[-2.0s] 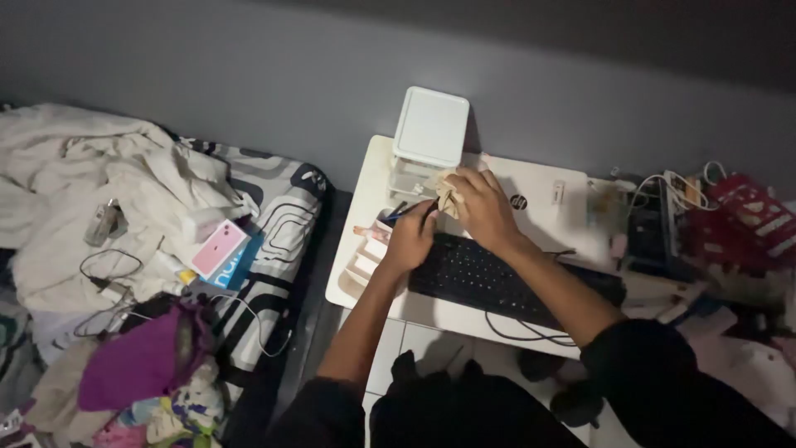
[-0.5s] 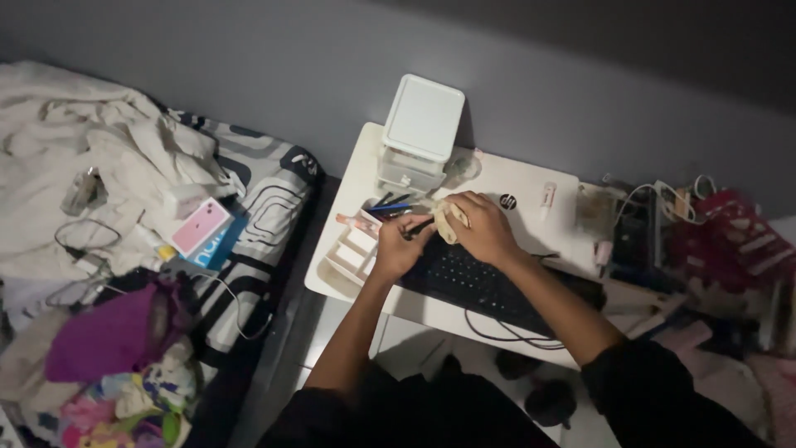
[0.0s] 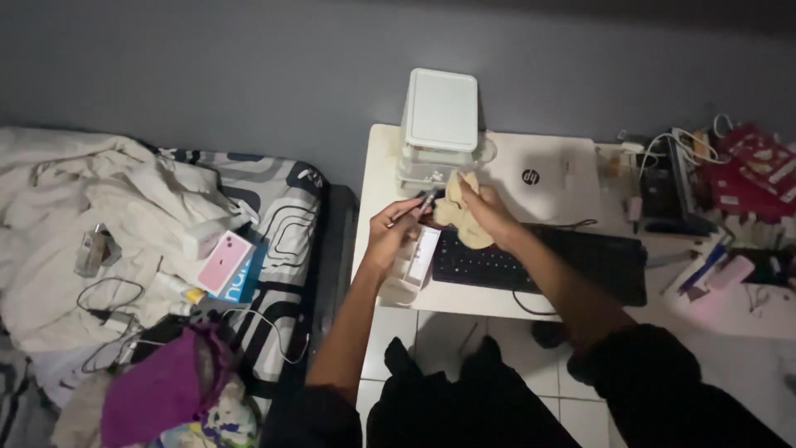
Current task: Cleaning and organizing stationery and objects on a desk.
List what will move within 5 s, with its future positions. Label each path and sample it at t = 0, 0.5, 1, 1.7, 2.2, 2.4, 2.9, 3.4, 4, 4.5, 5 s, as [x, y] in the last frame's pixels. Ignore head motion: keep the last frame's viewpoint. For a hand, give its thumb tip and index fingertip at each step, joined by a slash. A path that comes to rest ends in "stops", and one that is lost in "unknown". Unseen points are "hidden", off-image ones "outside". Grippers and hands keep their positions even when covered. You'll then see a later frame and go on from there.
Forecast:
beige cleaning cloth: [460, 212] [447, 203] [441, 216] [453, 218] [473, 213] [494, 208] [577, 218] [659, 242] [723, 230] [736, 232] [719, 235]
small pink stapler: [634, 208] [634, 208] [634, 208] [634, 208] [634, 208] [634, 208] [634, 208] [634, 208] [634, 208] [642, 213] [649, 218]
left hand: [417, 213]/[421, 202] [426, 202]/[428, 187] [419, 210]/[419, 201] [405, 211]/[408, 203] [421, 219]/[419, 191] [446, 206]/[446, 176] [551, 207]/[554, 199] [668, 221]/[660, 215] [654, 225]/[641, 219] [671, 236]/[667, 207] [673, 225]/[668, 215]
right hand: [460, 183]/[455, 202] [440, 187]/[446, 172] [440, 209]/[445, 179] [443, 206]/[452, 190] [468, 198]/[470, 186] [495, 190]/[497, 184] [601, 199]/[588, 191] [662, 234]/[687, 217] [713, 226]/[732, 213] [734, 227]/[746, 218] [727, 228]/[736, 221]

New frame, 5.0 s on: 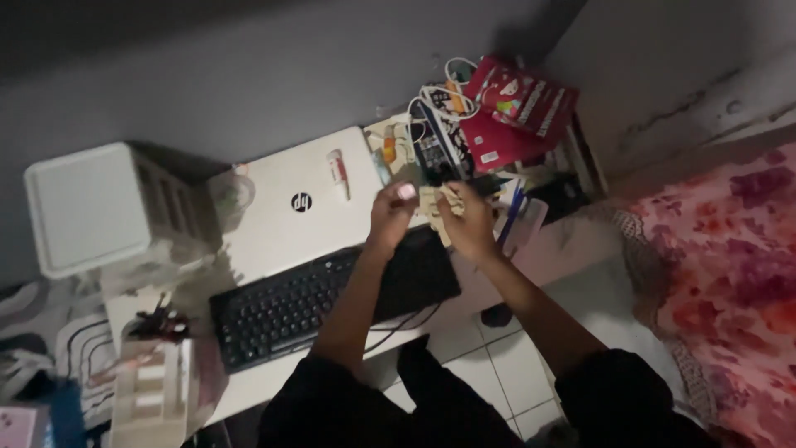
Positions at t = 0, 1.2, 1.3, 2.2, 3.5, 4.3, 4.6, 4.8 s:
beige cleaning cloth: [438, 207] [173, 306] [177, 306] [191, 334] [282, 250] [376, 231] [479, 253] [515, 279]
small pink stapler: [405, 192] [205, 278] [207, 286] [200, 286] hidden [290, 233] stops
left hand: [415, 199]/[412, 187] [157, 281]/[183, 261] [146, 284]/[176, 266] [118, 299]/[160, 291] [259, 254]/[249, 239] [301, 220]/[297, 206] [432, 249]/[425, 231] [477, 264]/[476, 241]
right hand: [439, 198]/[448, 184] [156, 297]/[159, 287] [166, 295]/[169, 288] [171, 309]/[165, 317] [291, 256]/[281, 229] [376, 227]/[382, 207] [480, 260]/[499, 239] [521, 280]/[536, 261]

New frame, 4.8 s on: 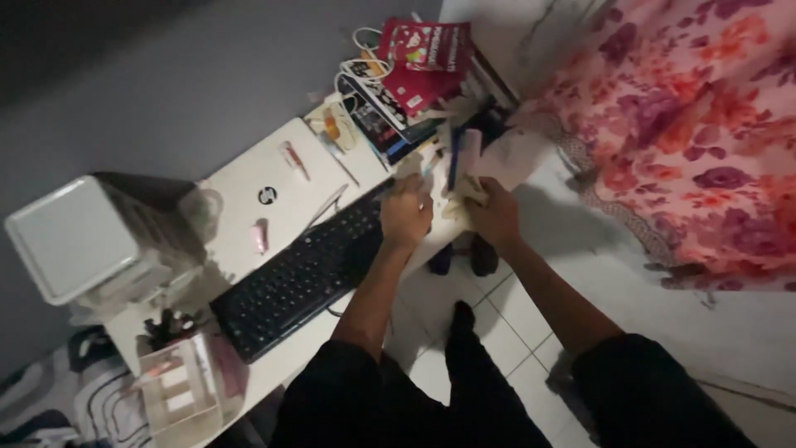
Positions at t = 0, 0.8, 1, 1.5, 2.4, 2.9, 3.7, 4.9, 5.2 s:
beige cleaning cloth: [461, 199] [499, 161] [504, 159] [500, 161] [337, 229] [210, 342] [101, 351] [130, 333] [131, 334]
left hand: [424, 195]/[419, 176] [475, 165]/[449, 148] [459, 178]/[442, 151] [435, 167]/[425, 151] [331, 252]/[331, 243] [258, 325]/[257, 322] [97, 340]/[76, 342] [103, 335]/[95, 331] [108, 338]/[104, 334]
right hand: [466, 198]/[475, 179] [502, 161]/[503, 145] [505, 159]/[506, 143] [502, 160]/[504, 144] [356, 238]/[330, 218] [238, 340]/[197, 348] [114, 343]/[81, 334] [141, 325]/[114, 313] [143, 326]/[114, 315]

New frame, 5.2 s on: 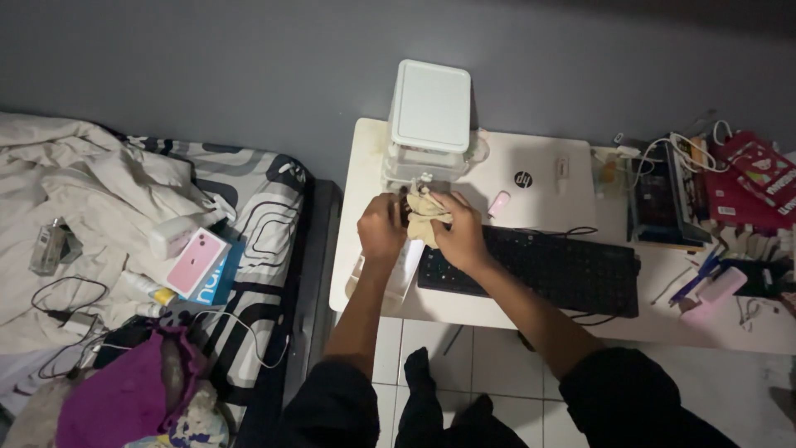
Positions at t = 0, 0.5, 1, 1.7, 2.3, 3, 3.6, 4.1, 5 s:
beige cleaning cloth: [425, 215] [430, 215] [482, 214] [726, 318] outside outside outside outside outside
bunch of blue pens: [695, 277] [695, 277] [695, 277] [695, 277] [695, 277] [703, 281] [726, 280] [712, 279] [717, 284]
left hand: [396, 201]/[394, 196] [401, 220]/[383, 190] [449, 231]/[449, 201] [757, 320]/[756, 311] [769, 325]/[757, 307] [714, 295]/[694, 286] [731, 298]/[732, 279] [716, 296]/[713, 281] [716, 305]/[718, 296]
right hand: [436, 217]/[432, 193] [441, 217]/[437, 195] [492, 214]/[505, 191] [775, 318]/[751, 309] outside outside outside outside outside

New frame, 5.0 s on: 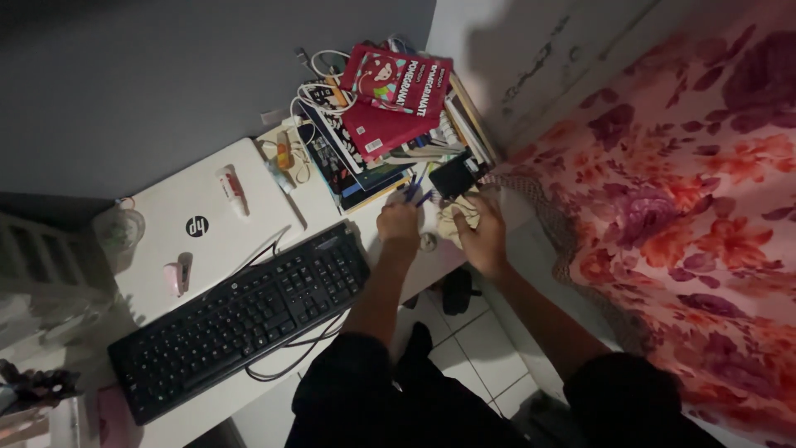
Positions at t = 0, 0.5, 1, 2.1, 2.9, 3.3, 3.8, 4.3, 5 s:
beige cleaning cloth: [456, 218] [431, 223] [289, 265] [192, 220] [66, 364] [72, 381] [32, 398] outside outside
bunch of blue pens: [414, 194] [400, 222] [292, 248] [131, 324] [28, 366] [17, 394] outside outside outside
left hand: [407, 225]/[407, 215] [399, 246]/[392, 251] [282, 294]/[285, 301] [99, 387]/[119, 398] [35, 385]/[68, 349] [39, 404]/[81, 370] outside outside outside
right hand: [456, 210]/[468, 196] [435, 211]/[444, 196] [272, 273]/[271, 259] [212, 231]/[197, 218] [69, 385]/[71, 360] [59, 390]/[77, 384] [18, 404]/[47, 383] outside outside

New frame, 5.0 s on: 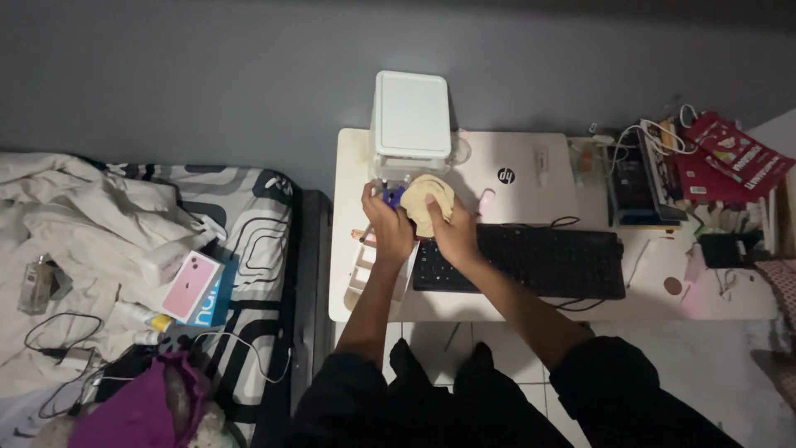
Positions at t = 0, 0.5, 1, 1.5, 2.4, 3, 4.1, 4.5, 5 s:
beige cleaning cloth: [427, 203] [424, 215] [416, 224] [429, 240] [467, 259] [462, 221] [472, 204] [482, 206] [464, 222]
bunch of blue pens: [392, 197] [404, 201] [403, 209] [411, 217] [424, 227] [424, 227] hidden hidden hidden
left hand: [396, 207]/[384, 189] [428, 222]/[402, 191] [402, 228]/[394, 202] [399, 234]/[396, 212] [423, 263]/[430, 251] [386, 220]/[381, 210] [452, 249]/[435, 201] [422, 222]/[420, 199] [443, 228]/[431, 200]
right hand: [430, 197]/[432, 187] [414, 207]/[421, 185] [409, 209]/[415, 197] [414, 225]/[424, 214] [454, 258]/[469, 232] [455, 211]/[467, 195] [474, 191]/[477, 184] [486, 190]/[490, 184] [458, 210]/[459, 200]

